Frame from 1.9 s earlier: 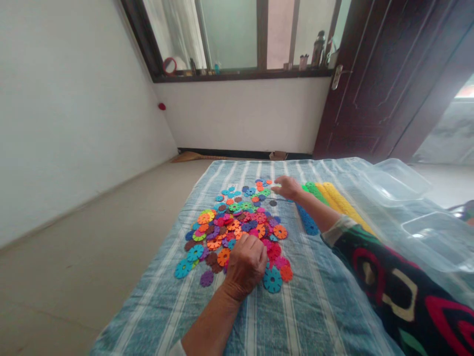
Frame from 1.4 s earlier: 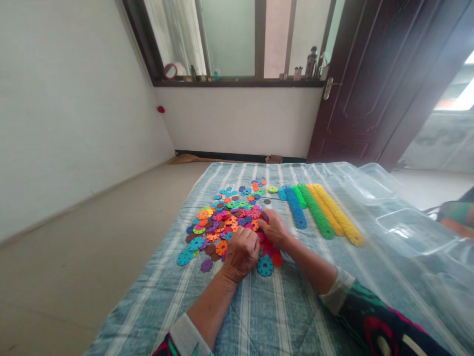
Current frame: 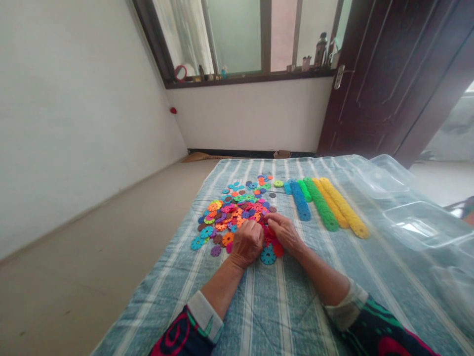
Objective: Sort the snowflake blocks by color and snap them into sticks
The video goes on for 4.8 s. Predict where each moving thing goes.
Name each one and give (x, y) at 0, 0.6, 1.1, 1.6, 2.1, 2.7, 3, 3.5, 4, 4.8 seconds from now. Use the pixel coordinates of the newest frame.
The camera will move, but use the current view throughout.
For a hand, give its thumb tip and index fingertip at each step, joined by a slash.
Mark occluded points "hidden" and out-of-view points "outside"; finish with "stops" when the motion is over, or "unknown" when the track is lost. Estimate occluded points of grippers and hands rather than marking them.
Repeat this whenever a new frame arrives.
left hand: (261, 228)/(259, 235) (262, 229)/(260, 236) (261, 227)/(259, 235) (259, 225)/(256, 232) (258, 225)/(256, 232) (251, 222)/(251, 227) (250, 222)/(250, 225) (253, 222)/(253, 219) (250, 221)/(251, 224) (245, 219)/(247, 226)
right hand: (269, 220)/(262, 220) (269, 222)/(262, 224) (268, 221)/(261, 224) (268, 220)/(261, 223) (266, 221)/(259, 225) (271, 216)/(265, 222) (273, 218)/(271, 223) (271, 224)/(268, 227) stops

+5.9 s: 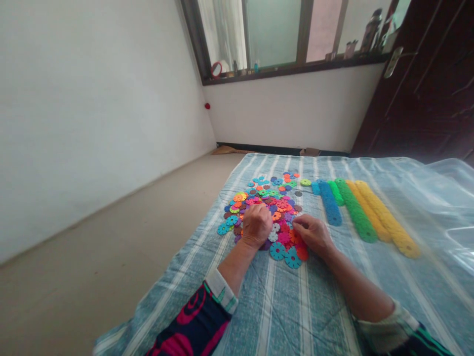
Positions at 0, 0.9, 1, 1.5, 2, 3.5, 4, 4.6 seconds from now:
lime green snowflake disc: hidden hidden hidden (248, 209) (286, 227) (292, 223) stops
lime green snowflake disc: (234, 210) (234, 210) (234, 210) (234, 210) (234, 210) hidden (240, 211) (251, 205)
left hand: (266, 212)/(266, 217) (237, 208)/(235, 200) (236, 207)/(235, 200) (247, 204)/(244, 198) (285, 221)/(284, 213) (239, 212)/(235, 210) (242, 204)/(237, 209) (251, 199)/(247, 208)
right hand: (294, 224)/(291, 227) (295, 224)/(291, 226) (295, 224)/(291, 226) (294, 221)/(291, 223) (284, 230)/(279, 217) (286, 225)/(285, 215) stops

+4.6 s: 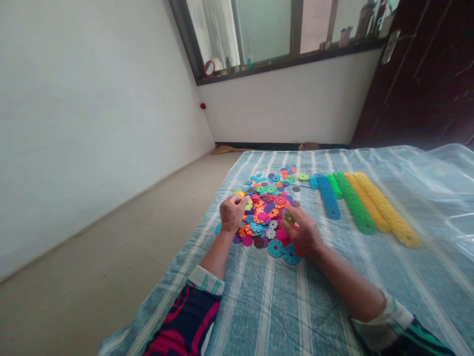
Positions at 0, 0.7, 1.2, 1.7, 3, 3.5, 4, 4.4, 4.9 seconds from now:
lime green snowflake disc: (290, 219) (285, 221) (285, 219) (289, 220) (291, 219) (288, 218) (282, 221) (277, 220) (282, 218)
lime green snowflake disc: (248, 204) (282, 217) (284, 216) (288, 218) (289, 217) (287, 217) (282, 219) (277, 218) (281, 217)
lime green snowflake disc: hidden hidden hidden hidden (232, 225) (242, 211) (272, 217) (275, 218) (281, 217)
left hand: (247, 197)/(244, 207) (278, 209)/(277, 221) (286, 212)/(283, 217) (245, 214)/(243, 217) (226, 224)/(232, 223) (238, 211)/(241, 209) (267, 214)/(268, 212) (275, 214)/(273, 214) (266, 206)/(267, 207)
right hand: (282, 221)/(282, 211) (279, 225)/(275, 211) (281, 222)/(276, 208) (283, 222)/(283, 210) (284, 222)/(284, 212) (283, 221)/(283, 212) (279, 223)/(276, 214) (276, 224)/(272, 215) (281, 221)/(275, 212)

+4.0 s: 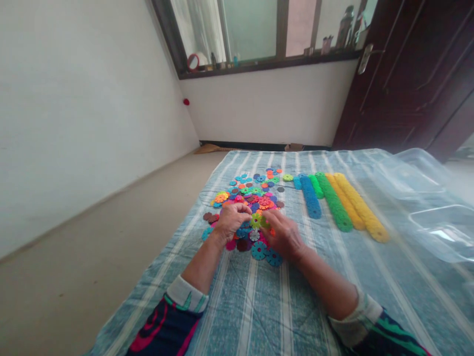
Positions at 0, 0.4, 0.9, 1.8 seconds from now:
lime green snowflake disc: (266, 223) (261, 223) (266, 221) (286, 174)
lime green snowflake disc: (265, 222) (260, 222) (265, 220) (286, 174)
lime green snowflake disc: (256, 221) (259, 221) (265, 220) (286, 174)
left hand: (251, 218)/(252, 215) (259, 217)/(257, 217) (251, 209)/(251, 210) (235, 207)/(238, 211)
right hand: (263, 226)/(260, 217) (260, 227)/(256, 219) (265, 223)/(259, 215) (285, 177)/(284, 172)

